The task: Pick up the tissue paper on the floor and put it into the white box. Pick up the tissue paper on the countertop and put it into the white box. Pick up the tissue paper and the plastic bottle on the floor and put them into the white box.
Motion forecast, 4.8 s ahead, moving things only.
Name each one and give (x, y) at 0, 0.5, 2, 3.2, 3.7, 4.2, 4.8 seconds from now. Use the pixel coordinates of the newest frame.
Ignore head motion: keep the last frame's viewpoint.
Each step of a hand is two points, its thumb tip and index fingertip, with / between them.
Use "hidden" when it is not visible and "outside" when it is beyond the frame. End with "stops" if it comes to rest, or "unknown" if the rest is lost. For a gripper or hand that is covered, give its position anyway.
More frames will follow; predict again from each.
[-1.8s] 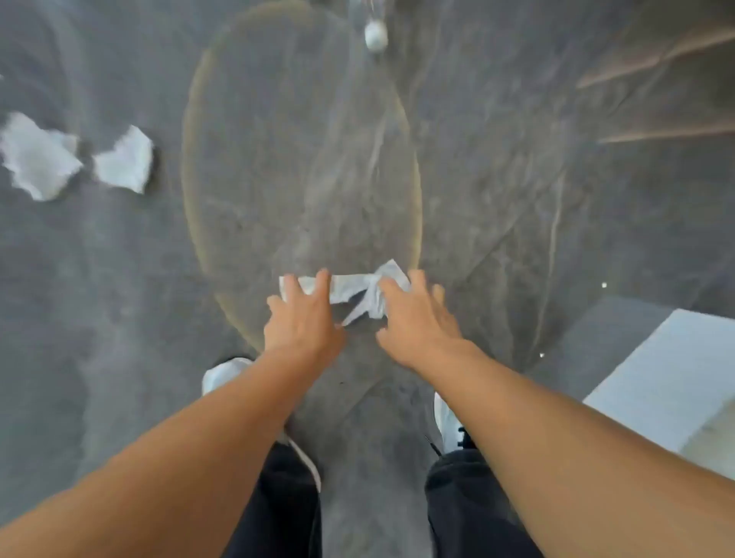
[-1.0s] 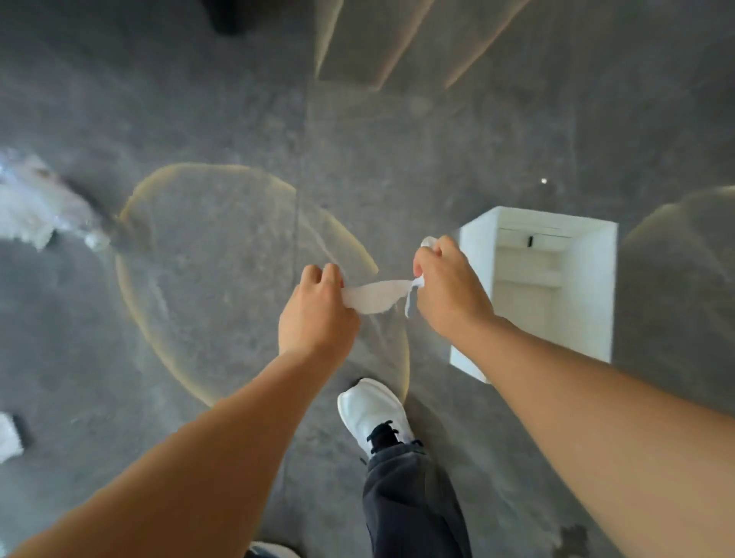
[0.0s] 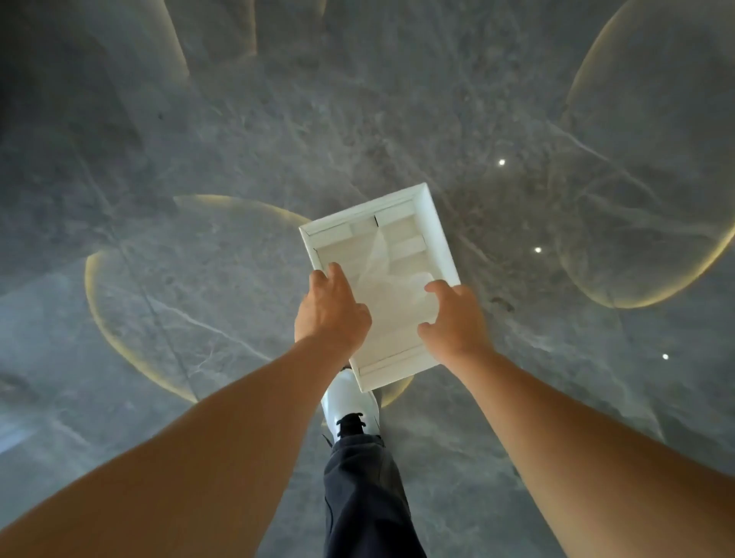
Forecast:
crumpled white tissue: hidden outside outside (194, 425) (421, 319) hidden hidden
crumpled white tissue: hidden hidden outside (317, 528) (464, 408) hidden hidden
left hand: (354, 300)/(341, 281) (31, 251)/(28, 229) outside (211, 376)/(227, 357) (378, 321)/(379, 297) (214, 383)/(225, 354) outside
right hand: (428, 322)/(426, 284) (99, 235)/(116, 197) outside (369, 431)/(383, 409) (429, 363)/(449, 341) (374, 370)/(398, 324) outside

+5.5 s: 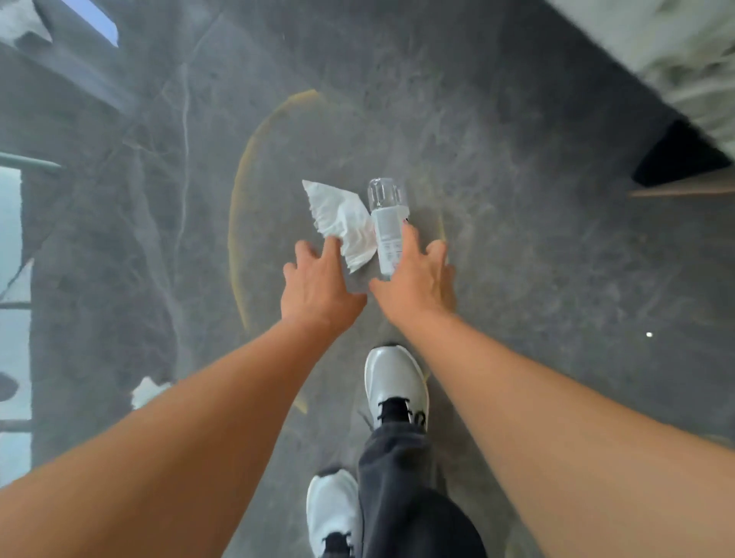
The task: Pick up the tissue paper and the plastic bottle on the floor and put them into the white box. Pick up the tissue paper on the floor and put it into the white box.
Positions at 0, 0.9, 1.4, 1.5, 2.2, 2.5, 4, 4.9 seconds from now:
large white tissue: (341, 221) (318, 235) (324, 282) (341, 298) hidden hidden hidden hidden
clear plastic bottle: (389, 230) (419, 289) (480, 325) (510, 360) outside outside hidden hidden
left hand: (364, 288)/(340, 247) (370, 276)/(367, 263) (351, 342)/(364, 325) (368, 368)/(384, 349) outside outside outside/(351, 520) (160, 463)/(148, 425)
right hand: (376, 275)/(402, 228) (402, 308)/(420, 259) (466, 349)/(502, 293) (499, 399)/(540, 339) outside outside outside (196, 450)/(183, 414)

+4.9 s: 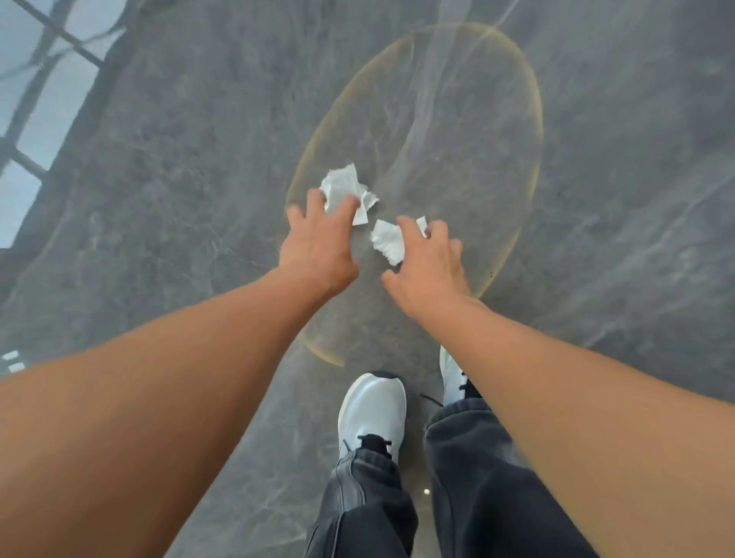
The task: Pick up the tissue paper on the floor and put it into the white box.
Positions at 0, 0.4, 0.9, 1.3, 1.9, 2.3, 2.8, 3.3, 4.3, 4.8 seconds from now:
crumpled white tissue: (346, 192) (359, 215) (519, 256) (612, 481) outside outside hidden hidden hidden hidden
small crumpled white tissue: (393, 239) (394, 248) (586, 268) outside outside outside hidden hidden hidden hidden
left hand: (342, 257)/(351, 211) (359, 225)/(350, 206) (498, 264)/(507, 240) (631, 482)/(647, 456) outside outside outside outside unknown
right hand: (391, 268)/(395, 223) (404, 245)/(400, 241) (605, 281)/(595, 262) outside outside outside outside outside unknown

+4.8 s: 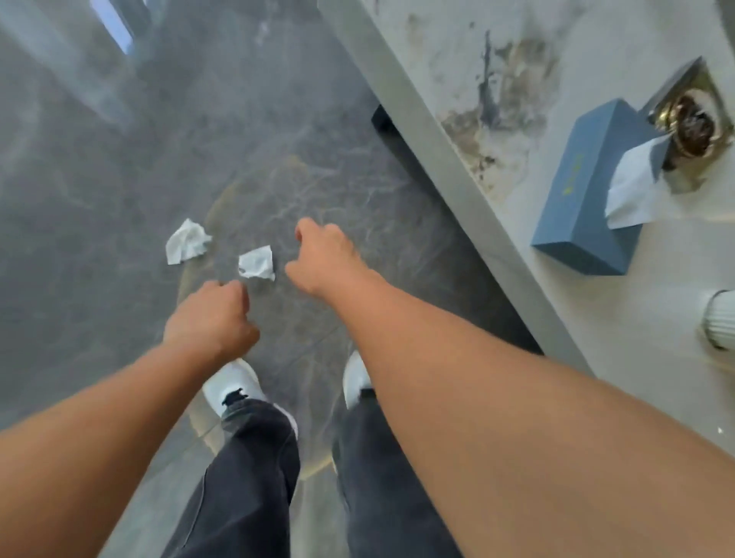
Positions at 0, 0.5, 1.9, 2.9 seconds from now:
crumpled white tissue: (187, 242) (187, 242) hidden outside
small squarish white tissue: (256, 263) (256, 263) (460, 287) outside
left hand: (246, 326)/(244, 310) (189, 250)/(193, 225) (375, 199)/(382, 202) outside
right hand: (291, 263)/(301, 237) (230, 268)/(235, 243) (461, 295)/(453, 281) outside

